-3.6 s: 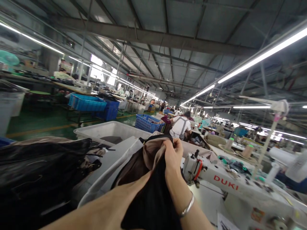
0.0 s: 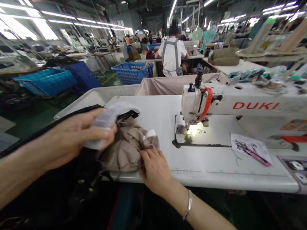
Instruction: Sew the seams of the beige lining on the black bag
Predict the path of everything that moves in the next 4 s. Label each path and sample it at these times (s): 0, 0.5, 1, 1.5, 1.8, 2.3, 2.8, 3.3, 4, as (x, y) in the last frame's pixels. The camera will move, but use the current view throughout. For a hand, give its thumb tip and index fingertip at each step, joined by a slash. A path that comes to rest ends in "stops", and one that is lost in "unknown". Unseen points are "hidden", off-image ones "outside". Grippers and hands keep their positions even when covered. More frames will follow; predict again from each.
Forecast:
black bag with beige lining: (89, 160) (106, 159) (118, 159) (116, 160) (116, 159) (138, 162) (144, 156) (147, 152) (149, 149)
left hand: (113, 127)/(116, 123) (112, 142)/(117, 133) (164, 129)/(162, 130) (160, 108)/(158, 111) (160, 107)/(157, 109) (179, 134)/(182, 133) (188, 149)/(190, 151) (188, 148)/(189, 151) (185, 145)/(178, 145)
right hand: (145, 166)/(141, 157) (175, 173)/(170, 172) (164, 199)/(155, 186) (154, 179)/(146, 169) (150, 189)/(156, 190) outside (183, 167)/(192, 169) (188, 164)/(191, 157) (186, 162)/(190, 157)

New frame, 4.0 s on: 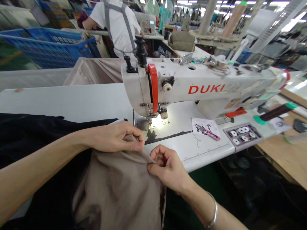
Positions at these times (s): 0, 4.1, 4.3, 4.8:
black bag with beige lining: (79, 176) (84, 163) (73, 166) (56, 185)
left hand: (143, 148)/(135, 149) (136, 112)/(130, 110) (155, 195)/(150, 182) (131, 188)/(129, 179)
right hand: (147, 168)/(152, 160) (153, 134)/(149, 132) (154, 133)/(149, 133) (158, 188)/(162, 185)

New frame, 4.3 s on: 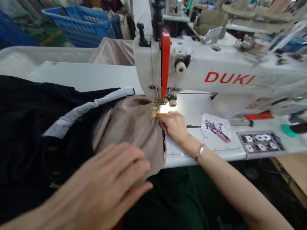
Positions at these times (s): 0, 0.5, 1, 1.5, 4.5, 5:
black bag with beige lining: (86, 134) (68, 145) (45, 151) (49, 146) (50, 143) (62, 142)
left hand: (149, 176)/(147, 164) (129, 164)/(129, 157) (119, 170)/(113, 168) (104, 150)/(103, 162) (102, 202)/(110, 199) (117, 210)/(133, 203)
right hand: (160, 121)/(155, 120) (154, 171)/(158, 170) (135, 170)/(131, 181) (135, 185)/(138, 188) (93, 209)/(98, 201) (147, 176)/(137, 174)

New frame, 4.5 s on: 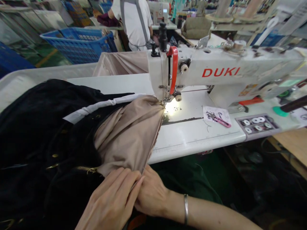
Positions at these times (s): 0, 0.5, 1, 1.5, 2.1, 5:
black bag with beige lining: (84, 141) (97, 137) (99, 138) (101, 138) (102, 137) (102, 136)
left hand: (135, 180)/(139, 179) (147, 186)/(157, 182) (144, 186)/(154, 184) (149, 188)/(159, 183) (147, 187)/(160, 184) (159, 195)/(157, 181)
right hand: (122, 196)/(124, 190) (165, 161)/(157, 159) (162, 146)/(159, 147) (165, 148)/(158, 148) (167, 161)/(161, 159) (169, 153)/(164, 153)

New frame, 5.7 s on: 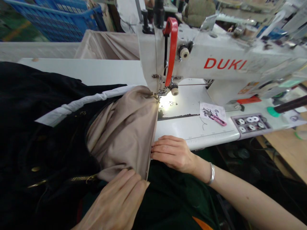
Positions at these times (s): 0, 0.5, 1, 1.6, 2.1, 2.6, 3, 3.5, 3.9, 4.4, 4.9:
black bag with beige lining: (79, 134) (77, 134) (81, 132) (97, 130) (100, 131) (99, 132) (99, 130) (101, 128) (97, 127) (93, 127) (97, 122)
right hand: (157, 160)/(152, 158) (158, 156)/(150, 155) (157, 164)/(152, 160) (152, 165)/(153, 163) (154, 164)/(154, 163) (153, 162)/(154, 163) (153, 164)/(156, 164) (156, 165)/(157, 164) (157, 166)/(156, 164) (159, 164)/(156, 162) (160, 162)/(160, 160)

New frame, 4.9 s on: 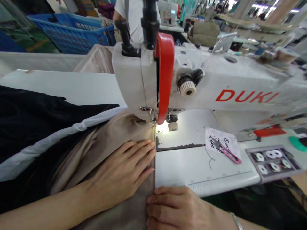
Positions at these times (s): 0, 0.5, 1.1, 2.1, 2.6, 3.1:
black bag with beige lining: (60, 166) (67, 158) (70, 155) (75, 145) (74, 147) (78, 146)
left hand: (153, 166)/(158, 151) (154, 162)/(160, 148) (153, 153)/(158, 141) (150, 139)/(154, 135) (149, 136)/(157, 130) (148, 143)/(155, 137)
right hand: outside/(148, 223) (150, 225)/(151, 217) (154, 208)/(152, 205) (154, 176)/(150, 178) (153, 179)/(151, 176) (153, 179)/(149, 176)

